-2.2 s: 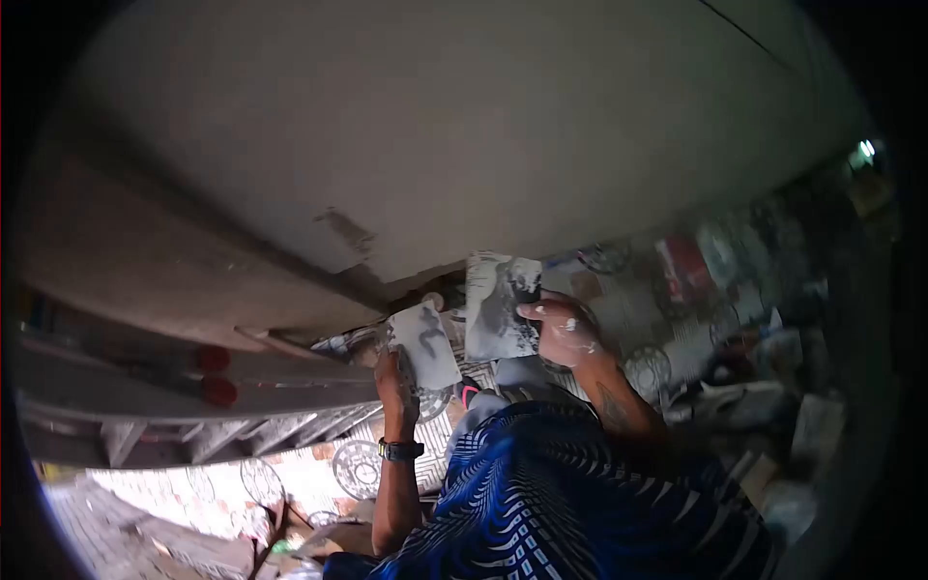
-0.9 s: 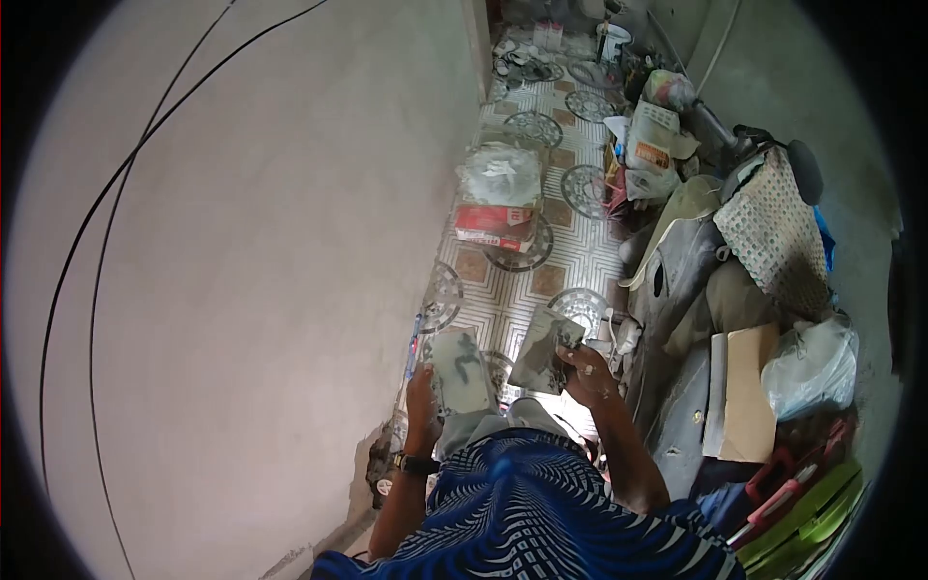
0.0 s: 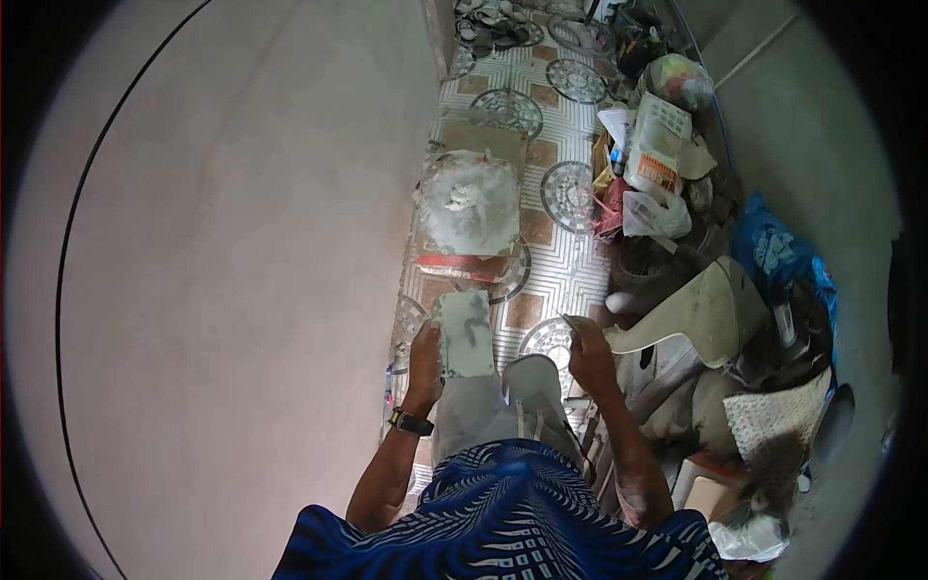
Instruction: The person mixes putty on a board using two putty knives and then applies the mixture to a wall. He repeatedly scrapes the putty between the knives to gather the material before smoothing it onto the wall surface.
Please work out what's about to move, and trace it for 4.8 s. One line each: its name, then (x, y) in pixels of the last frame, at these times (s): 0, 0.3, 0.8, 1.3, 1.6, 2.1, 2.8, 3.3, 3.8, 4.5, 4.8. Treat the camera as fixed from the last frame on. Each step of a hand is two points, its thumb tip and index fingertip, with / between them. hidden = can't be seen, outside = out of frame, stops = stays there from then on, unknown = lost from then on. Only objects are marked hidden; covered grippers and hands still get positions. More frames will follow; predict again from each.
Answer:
wide putty knife with white-coated blade: (463, 333) (461, 297) (457, 263) (445, 216) (440, 216) (436, 221) (439, 219) (441, 217) stops
wide putty knife with gray metal blade: (570, 323) (535, 261) (497, 214) (486, 214) (485, 220) (475, 214) (487, 215) (491, 206) (483, 215) stops
left hand: (434, 324)/(450, 320) (433, 288)/(443, 284) (441, 263)/(443, 263) (430, 220)/(434, 215) (424, 225)/(428, 218) (420, 227)/(423, 220) (422, 224)/(427, 218) (424, 223)/(428, 217) stops
right hand: (577, 337)/(574, 321) (543, 277)/(535, 258) (505, 220)/(495, 210) (500, 218)/(491, 214) (500, 221)/(489, 218) (491, 213)/(481, 209) (495, 219)/(491, 218) (497, 207)/(497, 207) (491, 215)/(492, 215) stops

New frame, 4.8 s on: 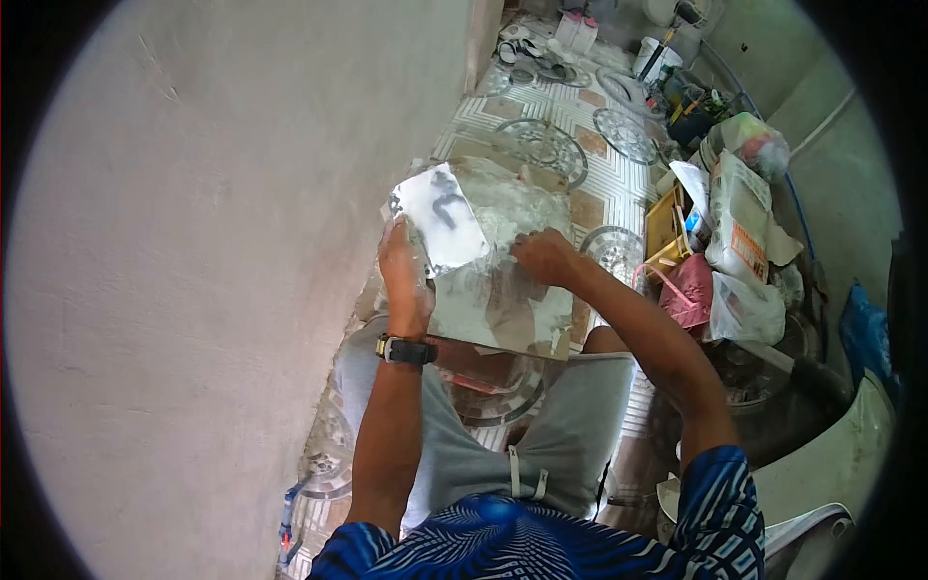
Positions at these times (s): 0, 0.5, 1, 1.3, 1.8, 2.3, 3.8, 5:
wide putty knife with gray metal blade: (509, 251) (510, 236) (495, 262) (511, 241) (512, 234) (571, 230) (508, 254) (475, 224)
left hand: (399, 221)/(412, 213) (401, 221)/(415, 214) (398, 217)/(408, 211) (397, 218)/(408, 212) (399, 218)/(415, 210) (398, 216)/(411, 208) (403, 215)/(415, 207) (435, 219)/(453, 212)
right hand: (528, 257)/(527, 257) (527, 245)/(527, 245) (513, 266)/(510, 263) (527, 249)/(526, 247) (533, 235)/(524, 231) (568, 221)/(571, 215) (516, 257)/(526, 253) (524, 258)/(493, 228)

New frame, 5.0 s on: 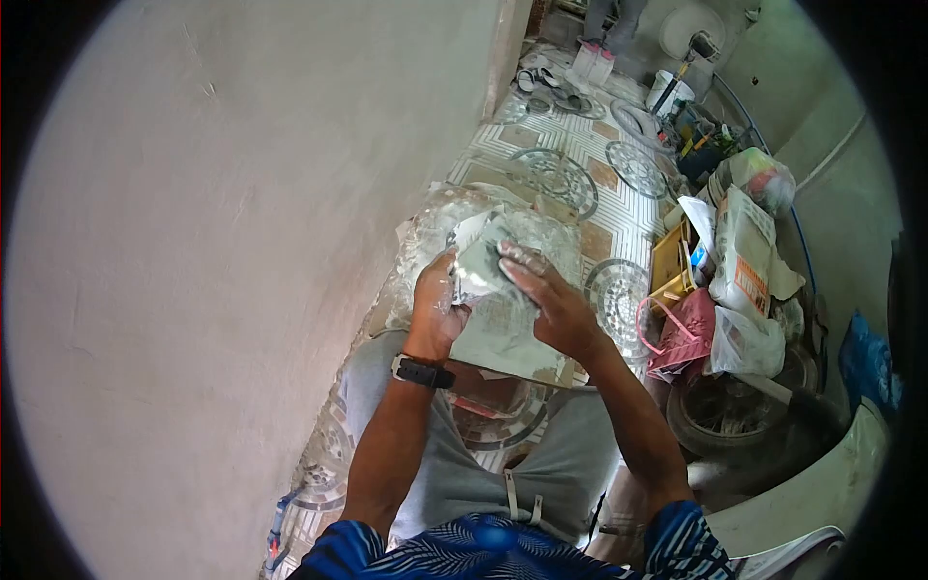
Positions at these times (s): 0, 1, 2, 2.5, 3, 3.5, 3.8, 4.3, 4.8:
wide putty knife with white-coated blade: (467, 249) (493, 269) (504, 273) (430, 249) (423, 248) (425, 244) (428, 243) (434, 243) (437, 245)
wide putty knife with gray metal blade: (490, 258) (544, 272) (545, 276) (553, 285) (473, 297) (484, 282) (483, 289) (481, 290) (541, 279)
left hand: (451, 249)/(468, 243) (462, 259)/(475, 250) (477, 260)/(495, 251) (394, 249)/(409, 238) (390, 250)/(404, 241) (391, 247)/(405, 240) (393, 246)/(406, 239) (399, 242)/(413, 236) (403, 244)/(416, 239)
right hand: (535, 293)/(508, 263) (573, 296)/(546, 264) (567, 252)/(543, 261) (566, 290)/(574, 290) (493, 308)/(487, 299) (514, 293)/(506, 285) (510, 295)/(500, 285) (514, 300)/(501, 295) (562, 284)/(562, 282)

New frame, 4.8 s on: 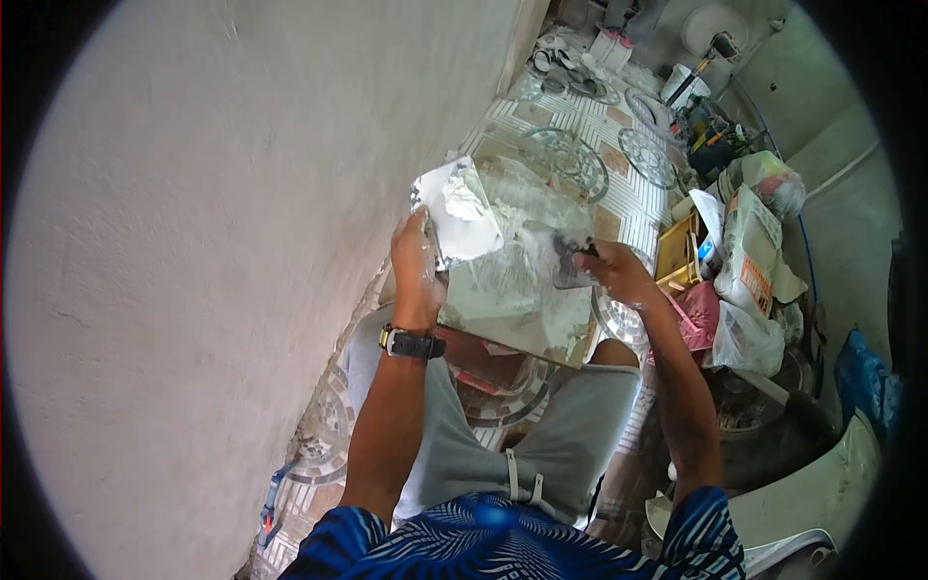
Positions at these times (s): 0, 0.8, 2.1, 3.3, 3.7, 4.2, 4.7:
wide putty knife with white-coated blade: (457, 213) (488, 242) (425, 213) (441, 212) stops
wide putty knife with gray metal blade: (558, 257) (522, 253) (483, 240) (514, 242) (506, 244) (525, 277) (491, 239)
left hand: (421, 210)/(435, 206) (462, 229)/(481, 222) (388, 214)/(402, 203) (406, 213)/(419, 206) (408, 215)/(422, 208) (404, 217)/(417, 209) (400, 218)/(413, 211)
right hand: (580, 263)/(578, 261) (557, 291)/(523, 249) (497, 249)/(494, 236) (535, 249)/(528, 237) (524, 259)/(511, 247) (535, 283)/(536, 278) (500, 249)/(493, 241)

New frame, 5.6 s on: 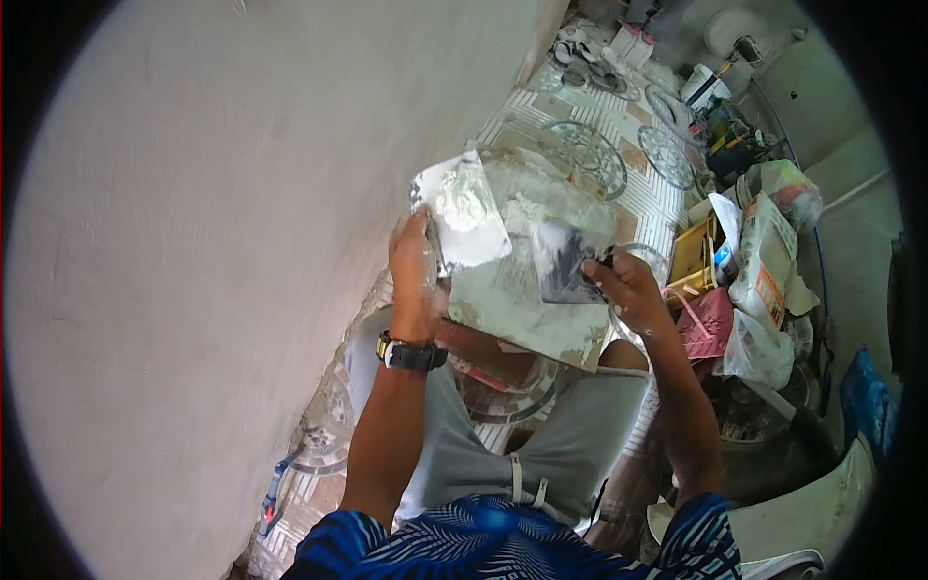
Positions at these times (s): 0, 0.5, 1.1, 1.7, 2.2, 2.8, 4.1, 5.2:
wide putty knife with white-coated blade: (461, 212) (507, 241) (519, 250) (527, 251) (531, 269) (455, 221) (478, 224) (519, 254)
wide putty knife with gray metal blade: (570, 262) (542, 237) (569, 263) (595, 237) (575, 295) (596, 312) (535, 240) (567, 250)
left hand: (423, 209)/(440, 200) (480, 226)/(500, 221) (486, 238)/(502, 233) (490, 238)/(511, 228) (496, 252)/(516, 243) (414, 221)/(430, 207) (439, 221)/(453, 207) (500, 246)/(520, 231)
right hand: (587, 270)/(580, 263) (570, 277)/(547, 240) (594, 287)/(572, 257) (629, 218)/(609, 214) (594, 264)/(582, 280) (613, 299)/(604, 298) (547, 256)/(538, 245) (592, 298)/(583, 262)

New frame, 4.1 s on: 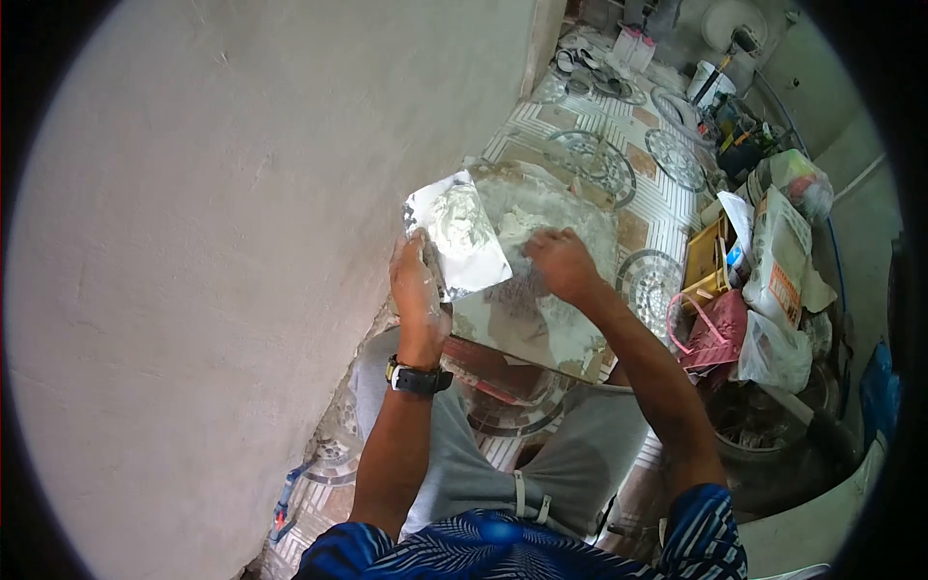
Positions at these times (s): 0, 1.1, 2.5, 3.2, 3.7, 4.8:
wide putty knife with white-coated blade: (457, 236) (495, 263) (880, 354) hidden hidden hidden
wide putty knife with gray metal blade: (526, 249) (529, 255) (770, 363) hidden hidden hidden
left hand: (418, 235)/(433, 221) (475, 255)/(496, 240) unknown
right hand: (539, 265)/(530, 255) (561, 302)/(540, 265) (795, 402)/(771, 398) unknown

